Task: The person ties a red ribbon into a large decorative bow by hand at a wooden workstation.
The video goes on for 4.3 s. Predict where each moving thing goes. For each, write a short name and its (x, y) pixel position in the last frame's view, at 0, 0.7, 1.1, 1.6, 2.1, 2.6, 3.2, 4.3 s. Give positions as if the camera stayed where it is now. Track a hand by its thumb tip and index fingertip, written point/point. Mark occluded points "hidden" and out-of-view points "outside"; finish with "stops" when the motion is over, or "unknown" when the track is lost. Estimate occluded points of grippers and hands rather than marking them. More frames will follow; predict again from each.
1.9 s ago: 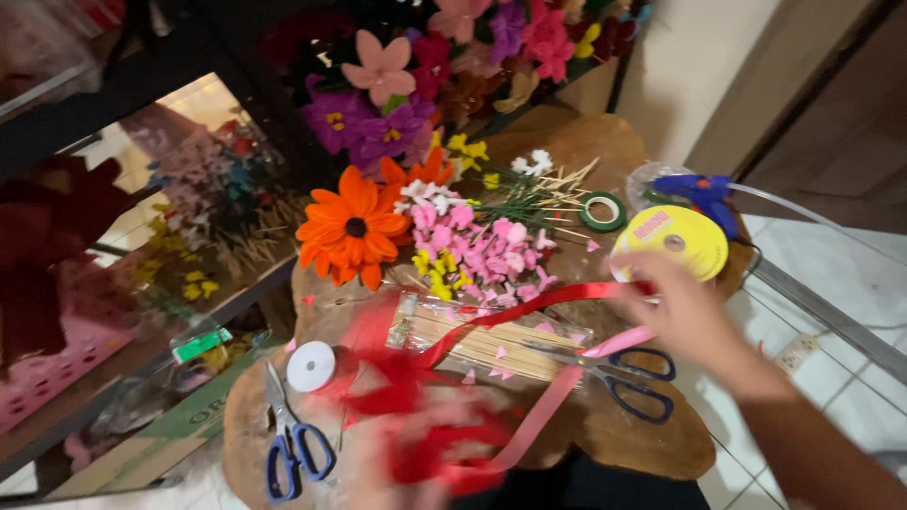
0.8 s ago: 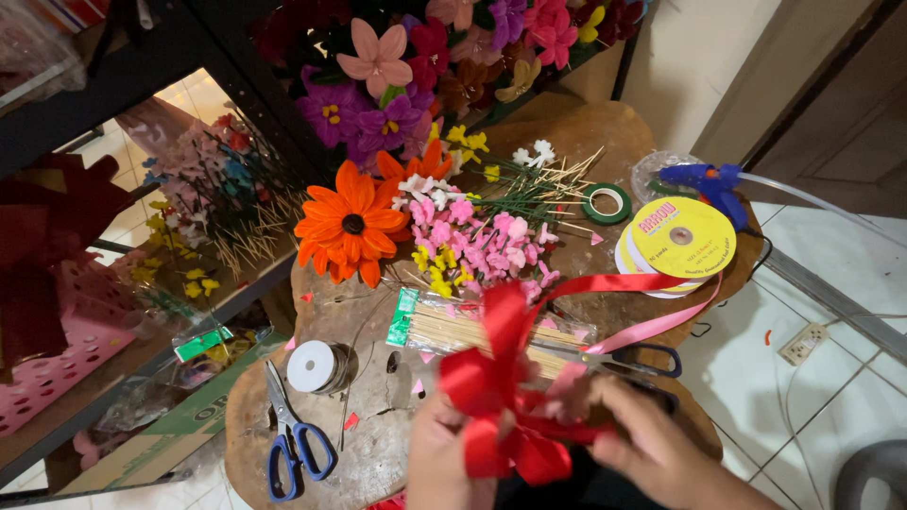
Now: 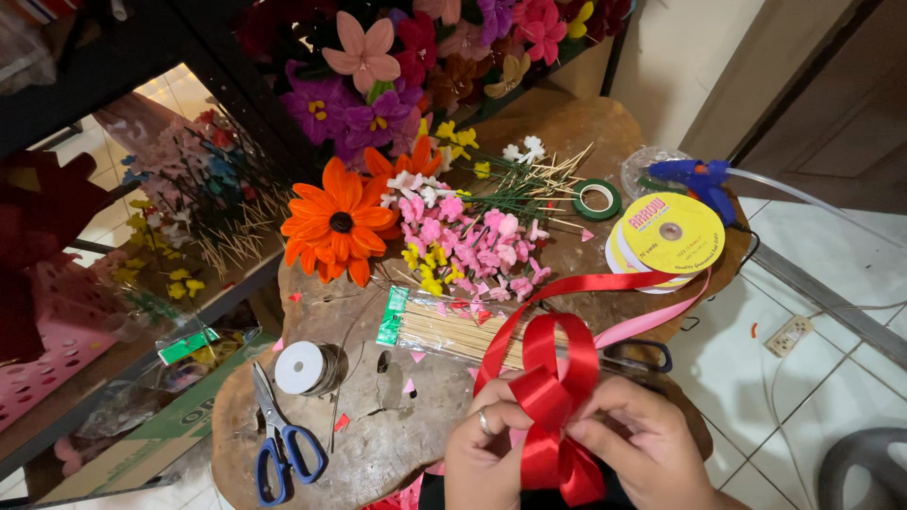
red satin ribbon bow: (556, 411) (550, 409) (539, 409) (470, 414) (501, 440) (510, 426) (566, 414) (574, 420)
left hand: (557, 427)/(540, 434) (558, 427)/(534, 415) (547, 429)/(530, 419) (468, 429)/(447, 416) (467, 483)/(466, 469) (500, 472)/(505, 433) (568, 443)/(563, 414) (580, 447)/(589, 410)
right hand: (574, 424)/(575, 421) (567, 432)/(550, 373) (588, 467)/(576, 473) (538, 483)/(552, 455) (584, 409)/(530, 402) (570, 446)/(581, 439) (576, 440)/(578, 413) (584, 443)/(583, 410)

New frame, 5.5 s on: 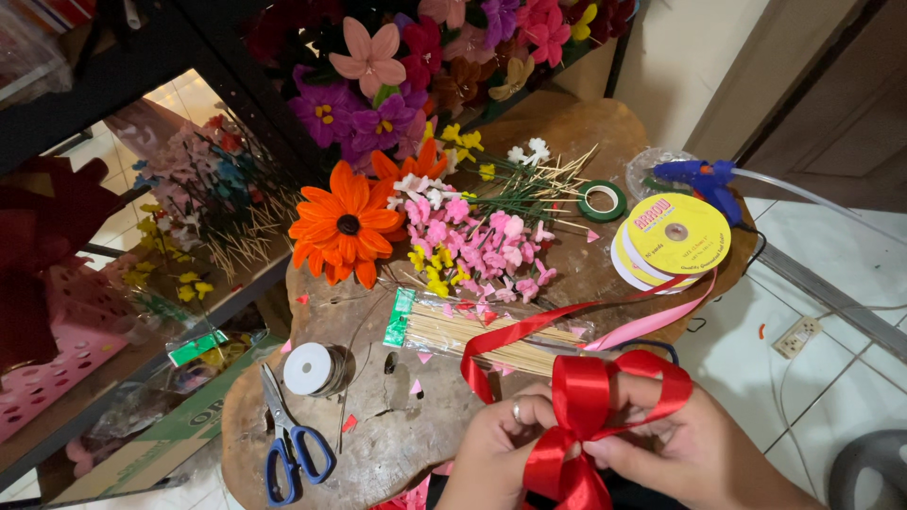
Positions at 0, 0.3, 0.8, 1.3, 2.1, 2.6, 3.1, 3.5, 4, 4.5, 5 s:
red satin ribbon bow: (588, 429) (594, 427) (584, 400) (586, 408) (589, 408) (573, 400) (446, 365) (494, 399) (549, 398) (568, 411) (582, 464)
left hand: (581, 446)/(563, 442) (575, 432)/(563, 436) (569, 414)/(563, 416) (576, 413)/(572, 423) (581, 415)/(571, 428) (580, 408)/(577, 384) (451, 376)/(457, 361) (468, 456)/(528, 404) (550, 419)/(552, 414) (565, 418)/(564, 411) (528, 495)/(530, 490)
right hand: (588, 445)/(566, 412) (587, 443)/(590, 443) (589, 428)/(594, 354) (596, 424)/(594, 372) (598, 428)/(601, 413) (597, 434)/(593, 403) (583, 478)/(612, 480) (556, 396)/(540, 385) (577, 400)/(570, 407) (627, 408)/(608, 357) (620, 401)/(609, 347)

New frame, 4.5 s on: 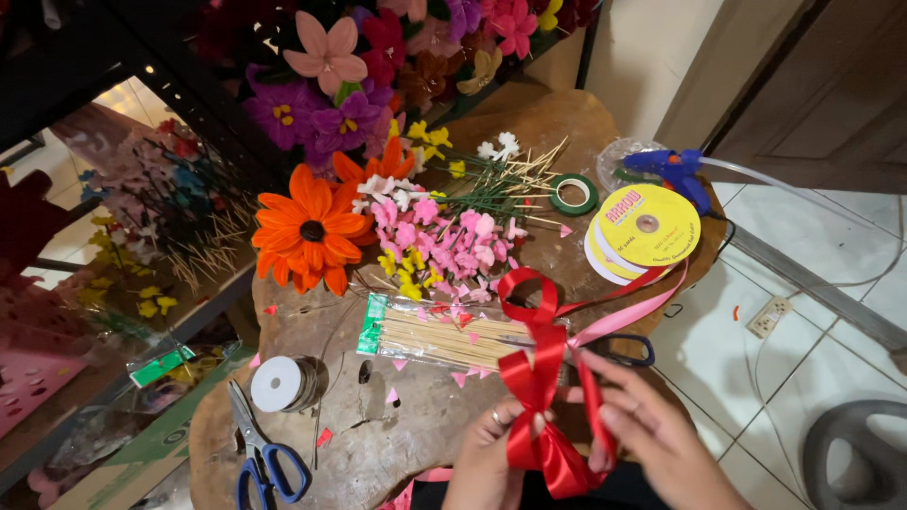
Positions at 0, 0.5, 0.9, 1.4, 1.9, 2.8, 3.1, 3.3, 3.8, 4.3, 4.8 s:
red satin ribbon bow: (546, 414) (559, 472) (609, 505) (564, 405) (525, 405) (570, 408) (578, 412) (570, 409) (575, 409) (565, 401) (576, 396)
left hand: (543, 421)/(543, 413) outside/(505, 506) outside outside (511, 412)/(521, 410) (563, 426)/(566, 419) (581, 429)/(574, 406) (575, 420)/(573, 391) (574, 414)/(564, 410) (566, 411)/(556, 401) (557, 400)/(558, 404)
right hand: (604, 409)/(585, 356) (596, 402)/(585, 347) (549, 476)/(531, 414) (565, 393)/(548, 364) (596, 398)/(571, 375) (598, 404)/(592, 399) (597, 407)/(586, 395) (604, 413)/(589, 394) (589, 405)/(592, 391) (587, 418)/(590, 402) (586, 404)/(585, 392)

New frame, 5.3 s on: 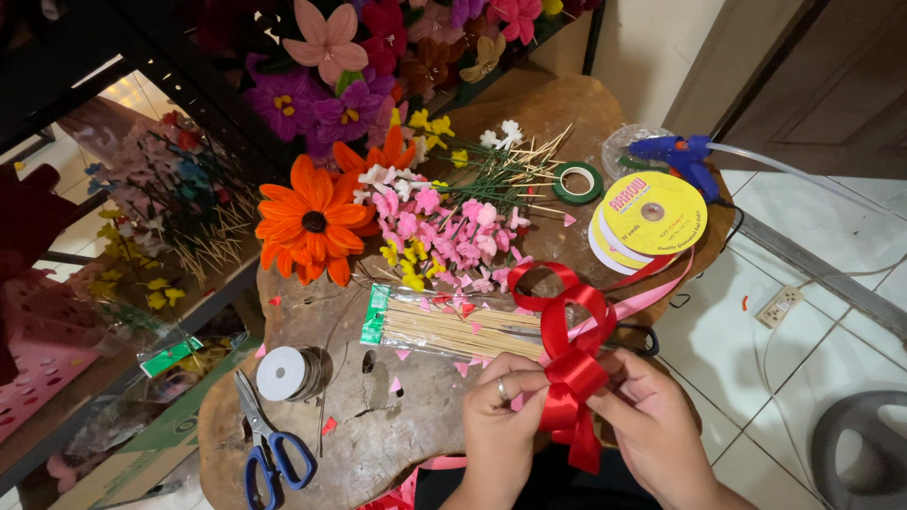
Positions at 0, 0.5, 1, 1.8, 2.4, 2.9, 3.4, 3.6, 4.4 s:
red satin ribbon bow: (574, 380) (597, 376) (584, 362) (552, 380) (508, 408) (438, 455) (371, 471) (394, 491) (455, 412)
left hand: (555, 383)/(561, 384) (560, 384)/(568, 376) (568, 373)/(567, 348) (542, 385)/(538, 392) (508, 422)/(504, 399) (435, 499)/(452, 492) outside/(340, 485) (353, 476)/(363, 444) (448, 416)/(444, 428)
right hand: (583, 388)/(586, 376) (574, 386)/(564, 359) (583, 382)/(576, 361) (562, 383)/(563, 385) (513, 420)/(540, 421) (489, 427)/(450, 389) (550, 414)/(568, 405) (580, 376)/(584, 374) (584, 291)/(566, 268)

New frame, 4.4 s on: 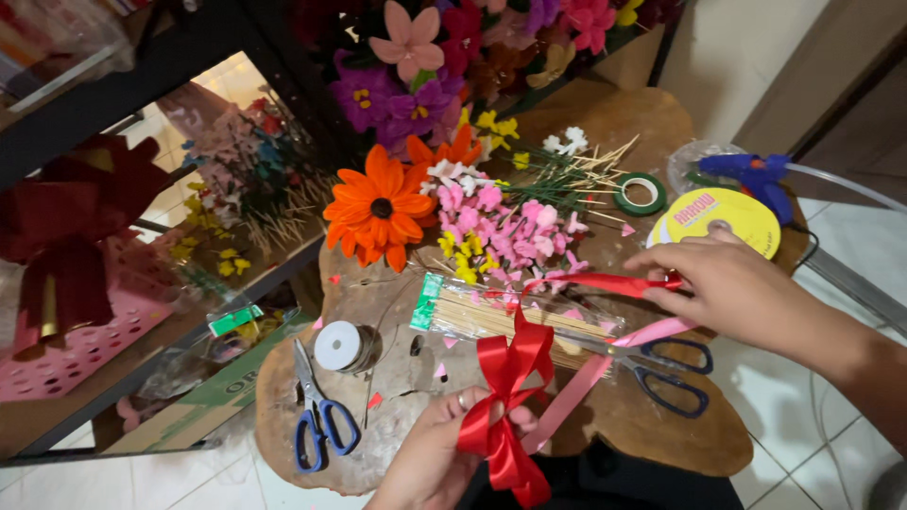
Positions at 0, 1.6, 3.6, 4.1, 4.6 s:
red satin ribbon bow: (506, 401) hidden (192, 372) (239, 392) (474, 351)
yellow-labelled spool of red ribbon: (673, 241) (699, 250) stops
right hand: (645, 300)/(628, 275) (707, 229)/(709, 230) (648, 329)/(660, 328) (636, 227)/(615, 255) (618, 242)/(608, 267)

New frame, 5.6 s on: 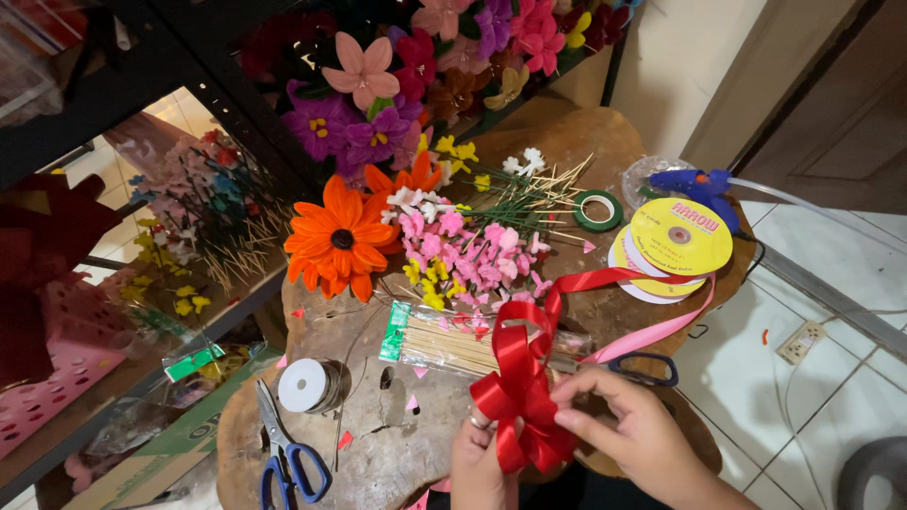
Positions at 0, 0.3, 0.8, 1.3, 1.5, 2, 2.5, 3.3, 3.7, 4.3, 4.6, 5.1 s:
red satin ribbon bow: (522, 401) (535, 400) (518, 402) (524, 408) (511, 425) (503, 438) (522, 390) (538, 376) (537, 378) (530, 390) (532, 392) (538, 409)
left hand: (526, 418)/(520, 388) (540, 423)/(534, 398) (519, 420)/(511, 394) (522, 437)/(512, 418) (499, 458)/(501, 439) (498, 472)/(495, 469) (521, 418)/(514, 395) (541, 412)/(531, 394) (543, 409)/(528, 419) (543, 412)/(533, 394) (529, 418)/(532, 401) (538, 432)/(524, 432)
right hand: (561, 417)/(556, 403) (563, 405)/(566, 398) (553, 429)/(557, 406) (543, 428)/(547, 420) (519, 466)/(523, 455) (517, 465)/(524, 466) (541, 412)/(551, 407) (551, 406)/(548, 404) (556, 405)/(554, 397) (555, 401)/(558, 401) (553, 407)/(554, 402) (547, 428)/(553, 394)

